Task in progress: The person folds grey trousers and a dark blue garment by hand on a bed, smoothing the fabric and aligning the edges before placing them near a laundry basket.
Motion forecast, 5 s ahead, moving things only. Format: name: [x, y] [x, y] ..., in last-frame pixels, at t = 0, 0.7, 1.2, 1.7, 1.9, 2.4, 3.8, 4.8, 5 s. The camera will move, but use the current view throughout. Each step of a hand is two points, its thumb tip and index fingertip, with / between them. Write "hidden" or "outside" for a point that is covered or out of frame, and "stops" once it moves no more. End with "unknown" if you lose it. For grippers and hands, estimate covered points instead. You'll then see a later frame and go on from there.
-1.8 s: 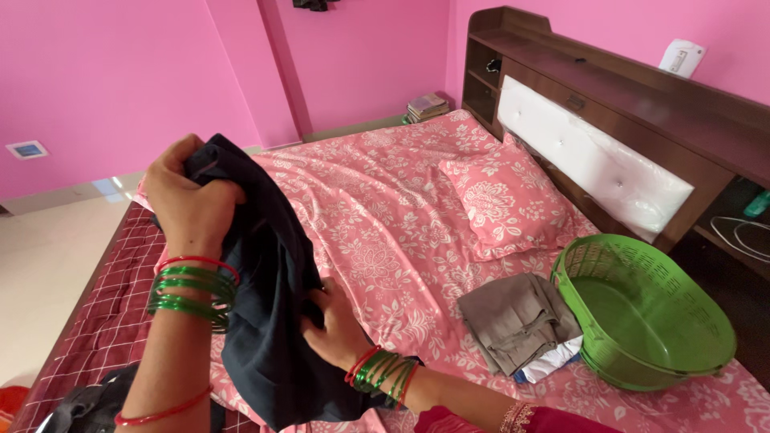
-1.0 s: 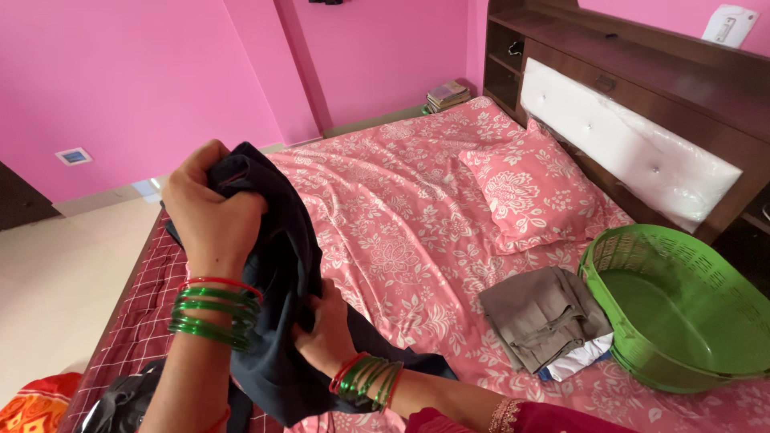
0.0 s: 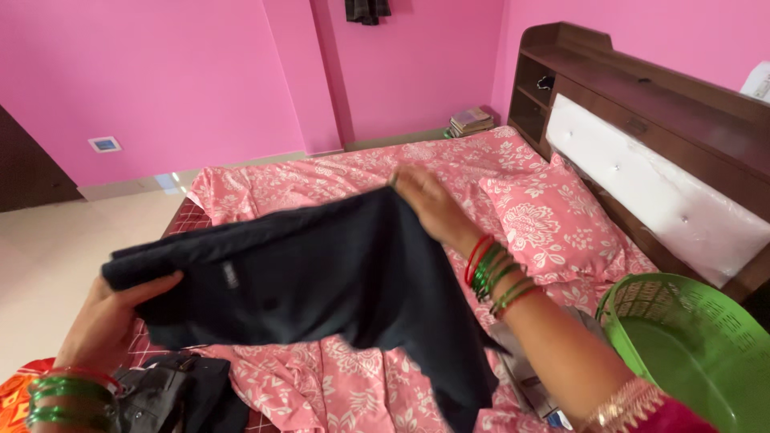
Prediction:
dark blue garment: [325, 274] [308, 327] [300, 343] [310, 344] [327, 342] [346, 316] [335, 300] [308, 294] [314, 273]
left hand: [173, 275]/[179, 258] [172, 301]/[173, 274] [162, 284]/[179, 301] [301, 283]/[296, 262] [324, 307]/[323, 282] [318, 245]/[313, 230] [316, 233]/[318, 215] [263, 218]/[265, 199] [237, 206]/[238, 190]
right hand: [394, 179]/[389, 179] [349, 278]/[341, 269] [343, 286]/[339, 278] [316, 303]/[310, 289] [327, 297]/[320, 284] [371, 301]/[358, 279] [370, 343]/[365, 326] [373, 305]/[380, 303] [389, 253]/[401, 260]

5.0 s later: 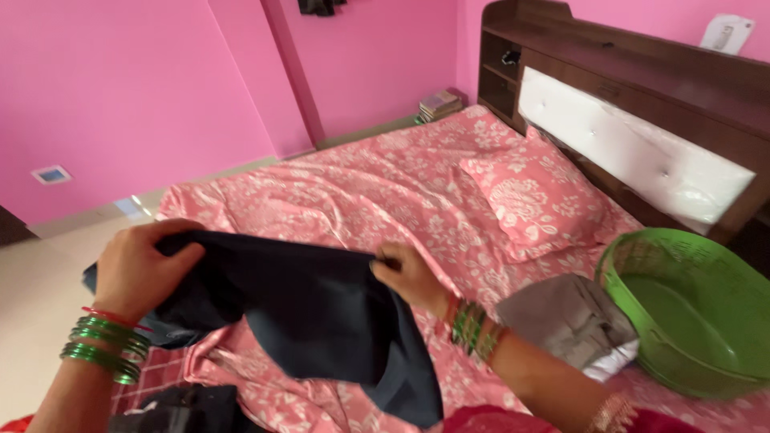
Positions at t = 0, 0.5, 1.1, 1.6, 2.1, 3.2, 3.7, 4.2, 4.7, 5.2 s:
dark blue garment: [295, 307] [324, 316] [324, 338] [315, 339] [375, 347] [415, 388] [393, 409] [396, 406] [374, 402] [355, 389]
left hand: [199, 249]/[197, 230] [197, 295]/[201, 278] [220, 305]/[223, 305] [230, 288]/[210, 289] [369, 301]/[348, 291] [378, 323]/[383, 315] [370, 348]/[373, 337] [367, 355]/[369, 341] [360, 359]/[377, 346] [324, 346]/[345, 326]
right hand: [372, 271]/[386, 276] [381, 253]/[393, 251] [374, 263]/[369, 258] [366, 274]/[358, 263] [350, 281]/[339, 275] [405, 308]/[403, 299] [418, 386]/[411, 384] [405, 366]/[400, 361] [413, 406]/[398, 379] [431, 409]/[423, 405]

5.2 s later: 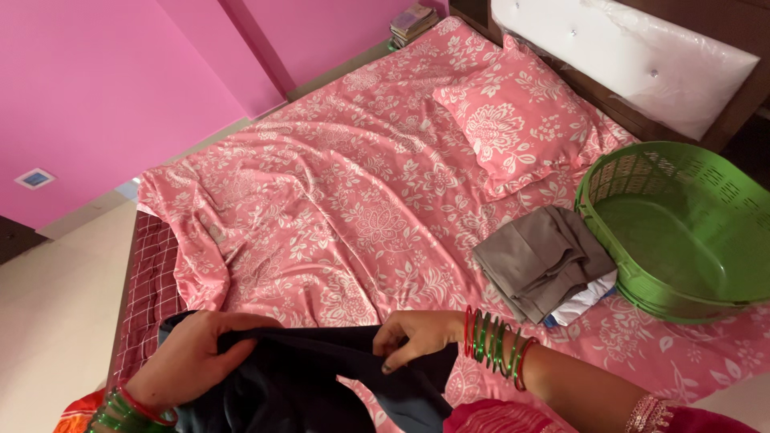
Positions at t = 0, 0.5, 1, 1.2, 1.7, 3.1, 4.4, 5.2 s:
dark blue garment: [301, 375] [283, 386] [291, 375] [284, 377] [291, 356] [306, 381] [347, 313] [326, 334]
left hand: [253, 345]/[277, 318] [240, 354]/[263, 327] [217, 372]/[233, 341] [214, 367]/[223, 335] [197, 323]/[212, 322] [252, 361]/[257, 368] [249, 338]/[256, 329] [239, 368]/[245, 356]
right hand: [387, 377]/[383, 370] [372, 357]/[368, 346] [376, 308]/[382, 297] [371, 300]/[366, 287] [303, 282]/[289, 283] [293, 321]/[289, 311] [412, 246]/[412, 236] [397, 242]/[394, 238]

